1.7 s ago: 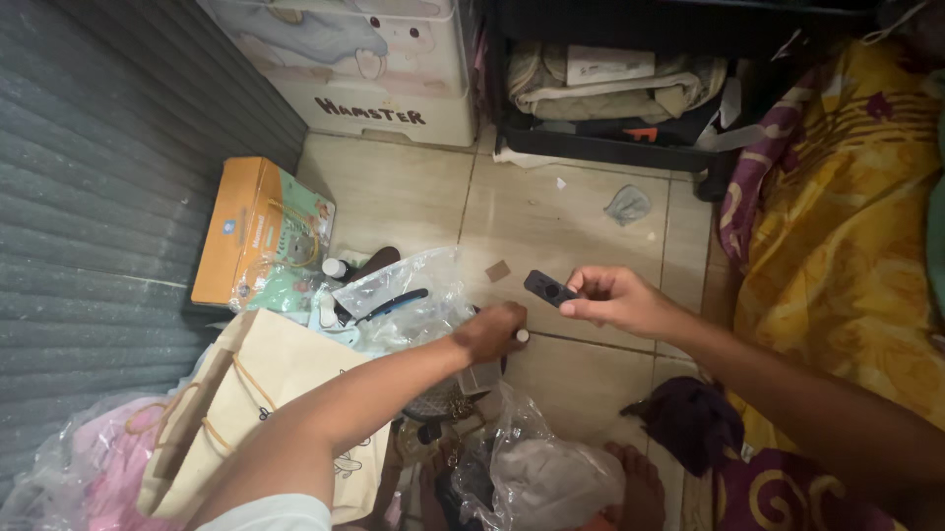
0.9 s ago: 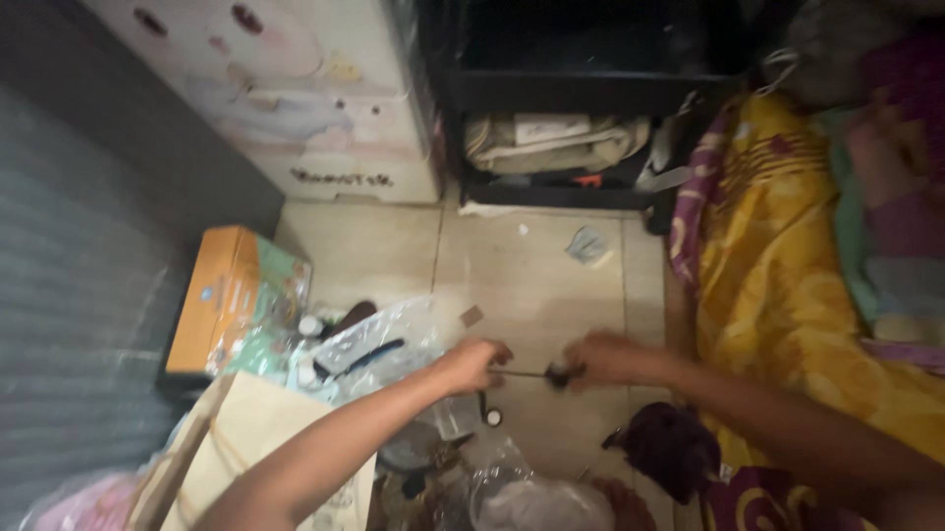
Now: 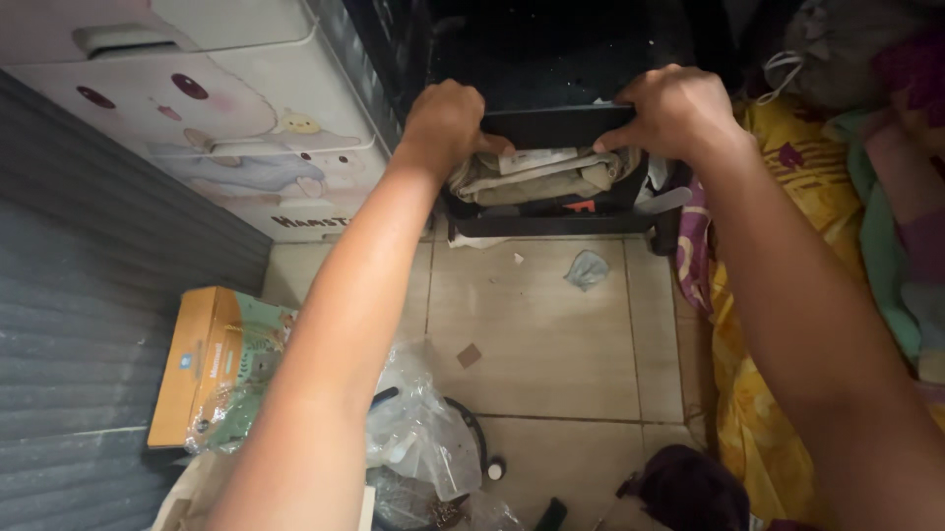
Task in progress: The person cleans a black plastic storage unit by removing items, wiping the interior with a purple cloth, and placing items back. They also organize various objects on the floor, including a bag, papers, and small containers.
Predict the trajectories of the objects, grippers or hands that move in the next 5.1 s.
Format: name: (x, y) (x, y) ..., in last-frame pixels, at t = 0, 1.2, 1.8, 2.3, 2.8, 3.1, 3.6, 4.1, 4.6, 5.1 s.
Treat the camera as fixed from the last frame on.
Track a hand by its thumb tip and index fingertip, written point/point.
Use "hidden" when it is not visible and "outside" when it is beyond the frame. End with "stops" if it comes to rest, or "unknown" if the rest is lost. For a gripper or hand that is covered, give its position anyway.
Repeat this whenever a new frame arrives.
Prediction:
beige quilted backpack: (543, 178) (543, 178) (543, 178) (533, 177) (592, 236) (566, 284) (521, 352) (526, 350) (417, 381) (257, 474)
small pink notebook: (537, 158) (537, 158) (537, 158) (537, 158) (574, 211) (541, 282) (510, 350) (538, 344) (598, 302) (400, 415)
left hand: (508, 159)/(465, 125) (547, 156)/(528, 117) (515, 157)/(472, 121) (516, 108)/(478, 100) (481, 299)/(472, 312) (476, 313)/(482, 317) (483, 383)/(481, 386) (478, 384)/(484, 395) (347, 367)/(360, 372) (307, 413)/(291, 357)
right hand: (599, 154)/(624, 101) (669, 91)/(660, 121) (581, 248)/(587, 217) (595, 153)/(608, 143) (675, 226)/(655, 215) (643, 298)/(629, 283) (572, 381)/(589, 319) (545, 344)/(557, 326) (616, 293)/(600, 291) (427, 406)/(415, 412)

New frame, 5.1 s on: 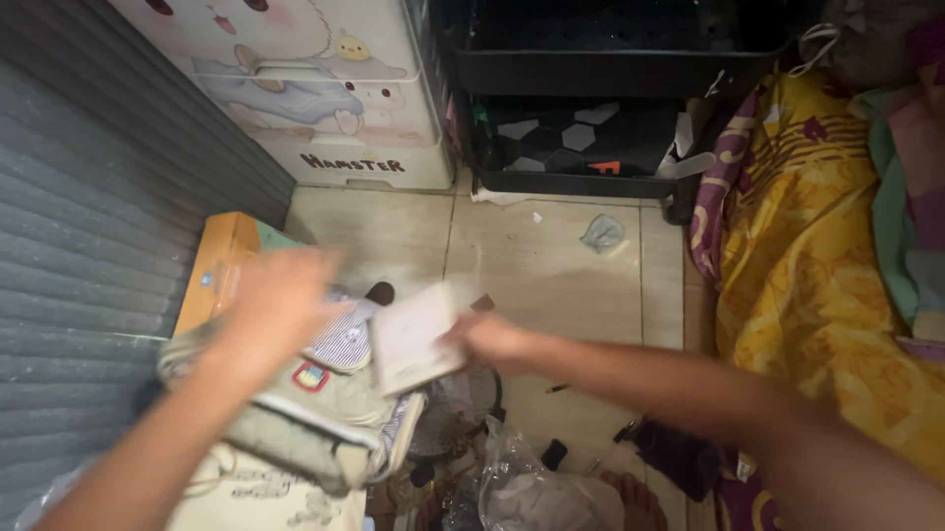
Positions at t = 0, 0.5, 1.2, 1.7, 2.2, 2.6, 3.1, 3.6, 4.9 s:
small pink notebook: (419, 338) (376, 356) (430, 335) (474, 303) stops
black soccer-print bag: (573, 139) (573, 139) (570, 123) (565, 119) (524, 196) (477, 222) (530, 241) (508, 263) (440, 214)
left hand: (343, 310)/(331, 259) (424, 384)/(415, 334) (457, 341)/(433, 283) (482, 251)/(450, 221) (432, 203)/(474, 215) (439, 269)/(444, 250) (447, 285)/(447, 254) (430, 292)/(430, 246) (460, 246)/(428, 196)
right hand: (446, 330)/(434, 337) (539, 262)/(540, 239) (626, 150)/(635, 118) (622, 123)/(623, 116) (600, 282)/(597, 279) (607, 279)/(621, 260) (598, 277)/(608, 246) (595, 296)/(603, 250) (508, 251)/(492, 265)

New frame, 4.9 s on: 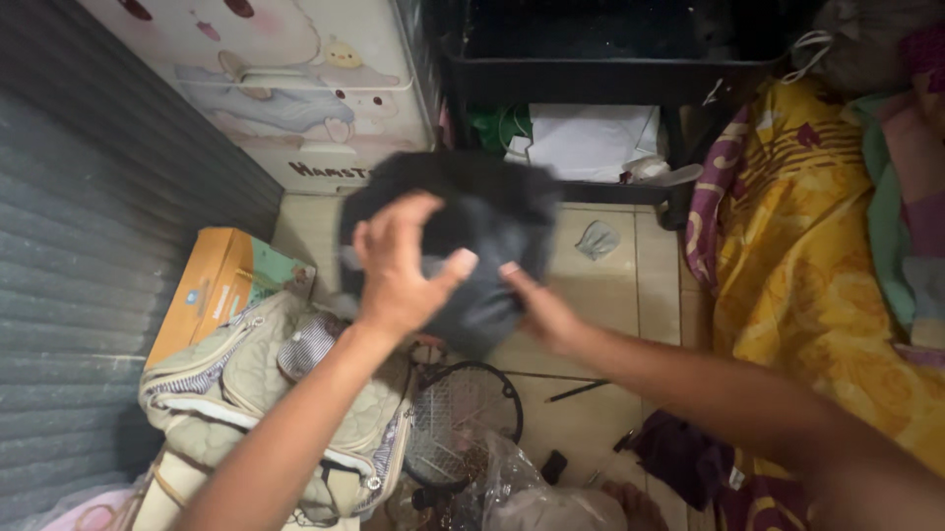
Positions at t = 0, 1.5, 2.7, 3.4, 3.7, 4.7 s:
black soccer-print bag: (455, 243) (365, 275) (434, 290) stops
white paper sheets: (591, 142) (549, 134) (536, 225) (368, 309) (284, 361) (405, 306)
green bag with white cable: (499, 128) (484, 127) (478, 261) (285, 356) (164, 419) (239, 351)
pale pink paper sheet: hidden hidden hidden (551, 245) (539, 263) (563, 343)
left hand: (463, 264)/(430, 212) (462, 328)/(427, 310) (478, 222)/(521, 236) (309, 338)/(318, 319) (206, 437)/(170, 388) (536, 355)/(555, 272)
right hand: (509, 267)/(491, 279) (521, 159)/(523, 134) (545, 315)/(550, 313) (514, 328)/(497, 282) (551, 293)/(549, 243) (583, 352)/(565, 342)

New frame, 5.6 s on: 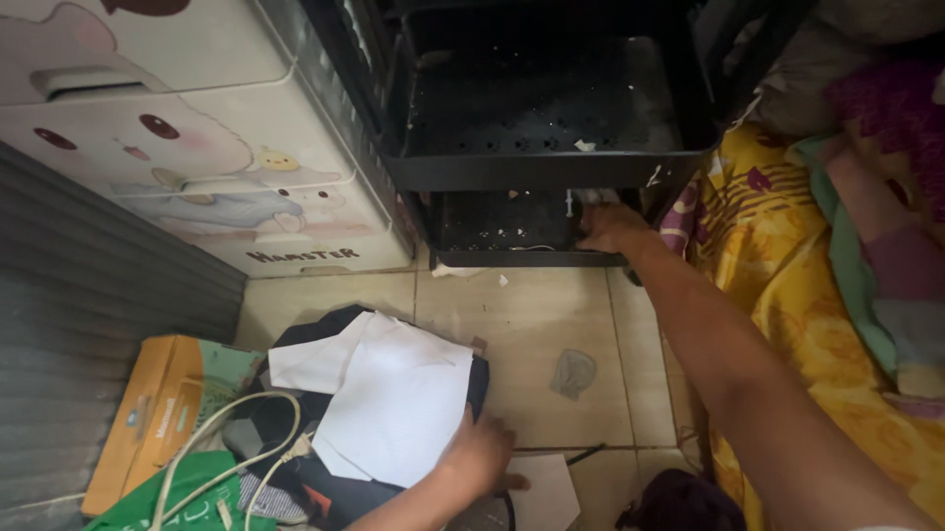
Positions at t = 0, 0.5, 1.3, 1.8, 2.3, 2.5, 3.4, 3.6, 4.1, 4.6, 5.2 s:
crumpled clear plastic wrapper: (594, 204) (575, 210) (556, 277) (521, 471) (515, 499) stops
gray-blue plastic scrap: (573, 373) (573, 373) (573, 373) (573, 373) (574, 374) (570, 397) (569, 431) stops
thin white wire piece: hidden hidden (582, 242) (582, 242) (582, 242) (582, 242) (582, 242) (571, 239) (548, 233) (551, 242) (575, 357)
left hand: (525, 489)/(502, 442) (491, 351)/(486, 314) (498, 325)/(493, 293) (449, 396)/(434, 402) (457, 433)/(444, 435) (474, 370)/(464, 364) (531, 258)/(515, 247) (531, 253)/(528, 232) (534, 245)/(531, 232) (538, 256)/(540, 274) (536, 334)/(531, 308)
right hand: (579, 247)/(588, 223) (570, 250)/(573, 218) (566, 290)/(573, 290) (529, 498)/(537, 493) (562, 393)/(546, 348) (559, 409)/(540, 371) (564, 258)/(577, 239) (571, 255)/(573, 239) (545, 245)/(554, 234) (567, 234)/(570, 265) (569, 285)/(568, 274)

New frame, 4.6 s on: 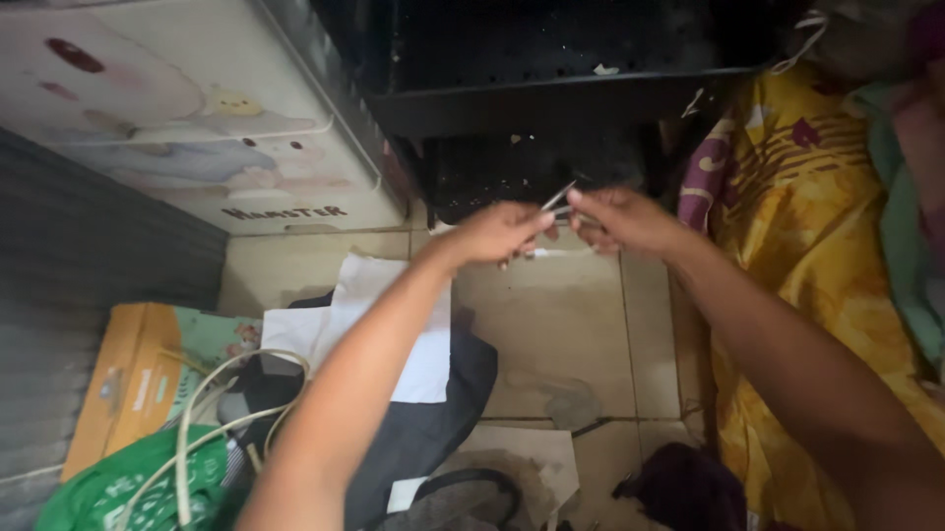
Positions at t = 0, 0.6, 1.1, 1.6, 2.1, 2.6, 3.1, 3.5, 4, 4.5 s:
thin white wire piece: (557, 205) (578, 327) (593, 409) (593, 409) (593, 409) (593, 409) hidden hidden hidden hidden
left hand: (543, 221)/(544, 241) (538, 303)/(533, 276) (516, 220)/(521, 191) (513, 215)/(528, 208) (505, 213)/(505, 200) (507, 324)/(506, 307) (491, 224)/(481, 182) (495, 225)/(473, 206) (478, 227)/(462, 207) (455, 207)/(453, 206)
right hand: (576, 196)/(577, 230) (575, 252)/(574, 239) (550, 222)/(564, 202) (553, 221)/(550, 197) (552, 208)/(549, 191) (580, 287)/(566, 284) (529, 172)/(530, 151) (490, 186)/(483, 168) (544, 198)/(564, 203) (586, 229)/(615, 207)

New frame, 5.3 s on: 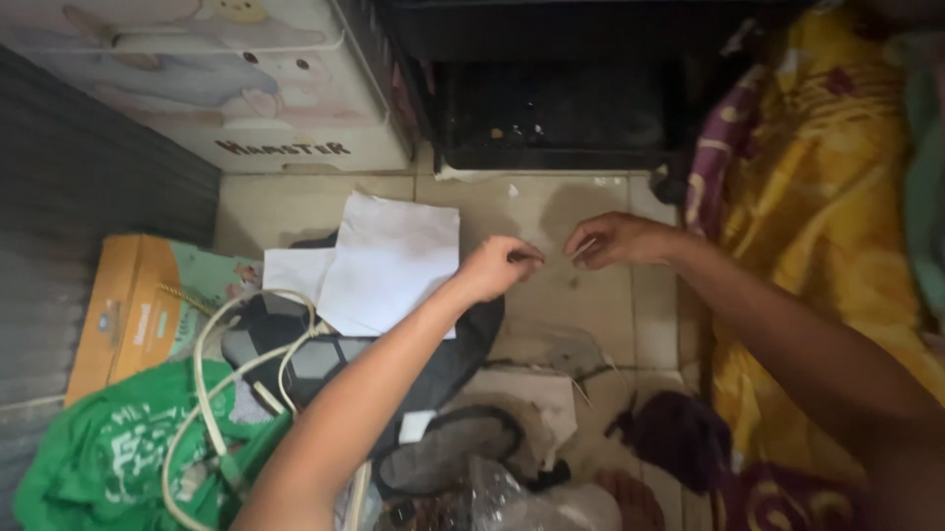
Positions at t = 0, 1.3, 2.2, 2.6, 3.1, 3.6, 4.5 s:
purple cloth: (676, 435) (627, 222) (587, 235) (575, 226) (544, 263) (515, 266) (551, 247)
left hand: (535, 262)/(537, 256) (575, 255)/(573, 195) (490, 234)/(525, 212) (441, 198)/(457, 184) (453, 211)/(483, 208) (447, 290)/(472, 238) (382, 264)/(420, 269)
right hand: (583, 265)/(572, 255) (708, 191)/(668, 206) (730, 157)/(690, 157) (745, 152)/(704, 156) (677, 213)/(596, 227) (594, 284)/(582, 255) (674, 209)/(654, 223)

